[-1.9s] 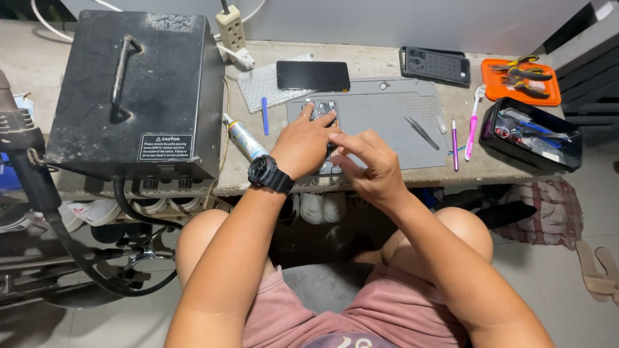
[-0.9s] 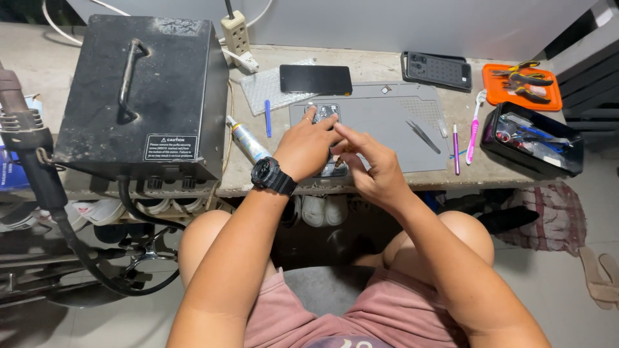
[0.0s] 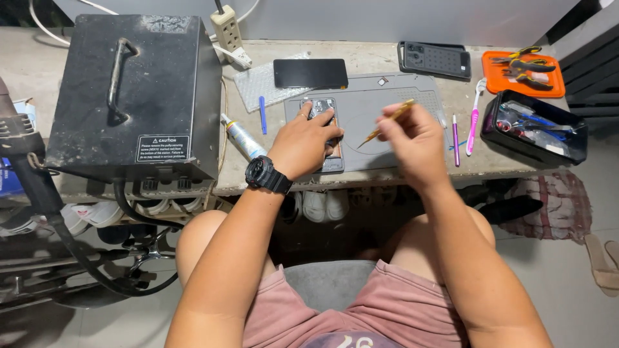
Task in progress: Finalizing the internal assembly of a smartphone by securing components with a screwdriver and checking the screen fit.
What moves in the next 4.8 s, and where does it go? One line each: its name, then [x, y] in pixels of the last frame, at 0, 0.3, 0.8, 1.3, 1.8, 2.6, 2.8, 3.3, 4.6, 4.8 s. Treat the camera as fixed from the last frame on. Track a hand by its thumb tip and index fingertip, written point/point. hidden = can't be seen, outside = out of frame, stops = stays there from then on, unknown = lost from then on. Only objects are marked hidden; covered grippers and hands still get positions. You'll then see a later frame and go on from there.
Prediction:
gold precision screwdriver: [387, 123] [402, 121] [396, 125] [387, 129] [438, 92] [450, 66] [446, 68] [441, 72] [390, 95] [381, 100]
left hand: [328, 151]/[337, 134] [329, 151]/[337, 135] [328, 150]/[337, 135] [329, 150]/[337, 135] [336, 153]/[338, 134] stops
right hand: [383, 121]/[384, 111] [401, 116]/[403, 112] [393, 120]/[396, 117] [387, 123]/[388, 120] [416, 101]/[432, 86] [436, 70]/[441, 63] [433, 74]/[438, 67] [431, 77]/[436, 69] [377, 102]/[381, 94] [373, 104]/[375, 99]

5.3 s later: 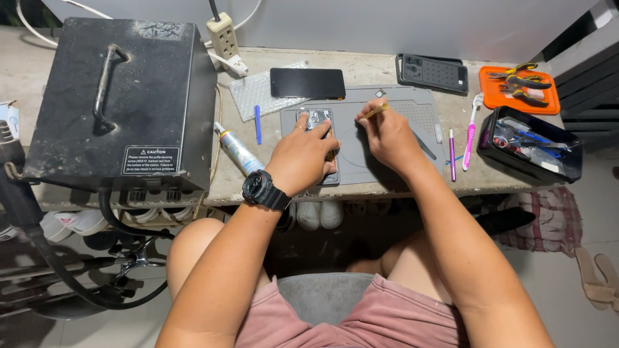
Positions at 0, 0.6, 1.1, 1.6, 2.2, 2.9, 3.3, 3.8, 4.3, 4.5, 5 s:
gold precision screwdriver: [371, 113] [376, 112] [377, 111] [377, 109] [377, 108] [370, 140] [346, 161] [345, 164] [340, 166] [337, 167] [330, 163]
left hand: [333, 167]/[335, 147] [332, 167]/[334, 146] [332, 168]/[335, 147] [333, 167]/[335, 147] [332, 167]/[335, 147] [305, 154]/[334, 147] [303, 157]/[336, 147] [304, 155]/[338, 146] [306, 156]/[340, 146] [305, 156]/[338, 146] [312, 165]/[332, 144]
right hand: [363, 121]/[364, 116] [365, 120]/[368, 112] [366, 116]/[368, 109] [367, 114]/[369, 107] [367, 114]/[369, 106] [354, 150]/[356, 140] [330, 172]/[332, 161] [330, 174]/[332, 165] [327, 174]/[327, 166] [323, 175]/[321, 166] [331, 167]/[326, 137]

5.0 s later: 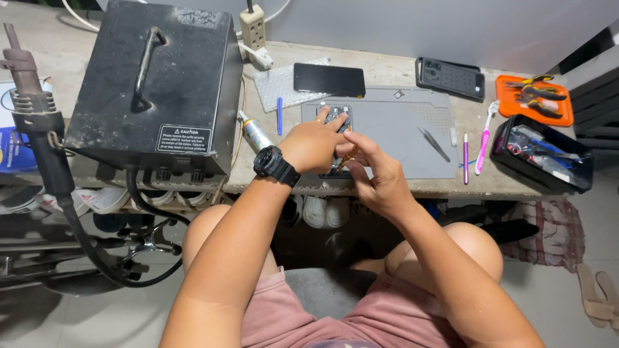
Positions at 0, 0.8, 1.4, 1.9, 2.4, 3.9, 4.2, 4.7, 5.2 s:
gold precision screwdriver: [347, 158] [345, 155] [343, 157] [341, 156] [338, 160] [460, 92] stops
right hand: [348, 162]/[346, 131] [342, 158]/[337, 136] [341, 160]/[338, 138] [341, 161]/[339, 143] [341, 164]/[334, 148] [450, 91]/[452, 87] stops

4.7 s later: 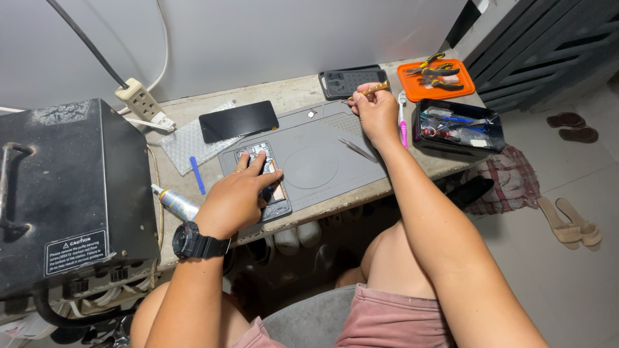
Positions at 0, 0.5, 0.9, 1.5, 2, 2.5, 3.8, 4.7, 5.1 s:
gold precision screwdriver: [367, 92] [367, 91] [365, 92] [365, 92] [364, 91] [304, 161] [294, 169] [301, 173] [301, 175]
left hand: [260, 207]/[279, 177] [259, 205]/[279, 176] [259, 205]/[279, 175] [260, 205]/[280, 175] [260, 205]/[279, 175] [259, 202]/[280, 176] [247, 173]/[255, 152] [255, 202]/[253, 188] [263, 205]/[256, 189]
right hand: [357, 94]/[359, 89] [357, 93]/[358, 88] [356, 93]/[357, 87] [356, 93]/[357, 87] [354, 94]/[355, 88] [294, 171]/[290, 164] [284, 181]/[279, 173] [295, 188]/[287, 182] [294, 190]/[286, 186]

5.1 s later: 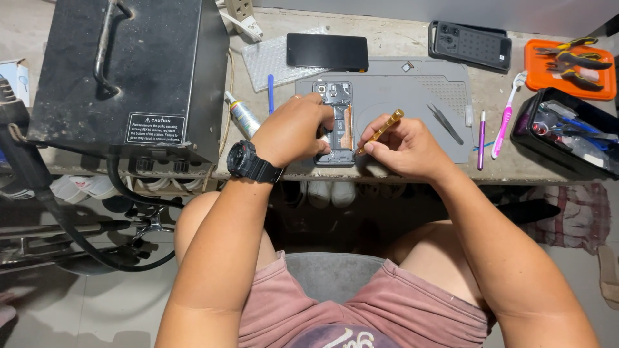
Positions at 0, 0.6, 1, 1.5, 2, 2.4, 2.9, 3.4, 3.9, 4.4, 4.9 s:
gold precision screwdriver: [379, 132] [379, 135] [375, 140] [362, 141] [363, 141] [361, 145] [361, 144] [358, 153] [438, 91] [399, 112] [383, 105]
left hand: [327, 150]/[325, 132] [328, 150]/[325, 133] [327, 149]/[325, 132] [334, 155]/[331, 131] [333, 157]/[331, 132] [333, 157]/[329, 132] [333, 157]/[329, 132] [332, 156]/[328, 132] [330, 151]/[329, 133] [352, 138]/[355, 138] [351, 136]/[352, 133]
right hand: [366, 145]/[360, 138] [365, 149]/[359, 141] [364, 151]/[356, 140] [357, 146]/[344, 116] [357, 146]/[348, 123] [361, 143]/[347, 121] [362, 144]/[346, 122] [356, 148]/[340, 132] [445, 103]/[437, 91] [407, 121]/[400, 112] outside/[362, 334]

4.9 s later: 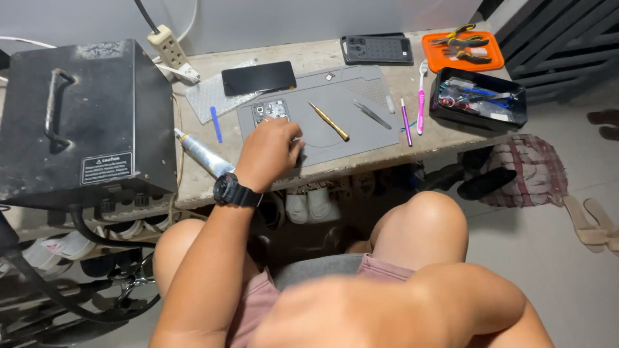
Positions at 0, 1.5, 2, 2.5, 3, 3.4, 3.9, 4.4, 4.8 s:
left hand: [297, 144]/[297, 141] [261, 144]/[259, 131] [282, 166]/[264, 144] [283, 167]/[265, 147] [281, 168]/[265, 145] [276, 167]/[263, 142] [280, 170]/[256, 109] [280, 170]/[257, 111] [283, 154]/[258, 124]
right hand: [303, 279]/[288, 278] [300, 142]/[301, 128] [290, 156]/[285, 131] [290, 147]/[284, 116] [286, 147]/[282, 118] [283, 148]/[283, 121] [282, 149]/[283, 120] [284, 151]/[285, 124] [308, 134]/[303, 130]

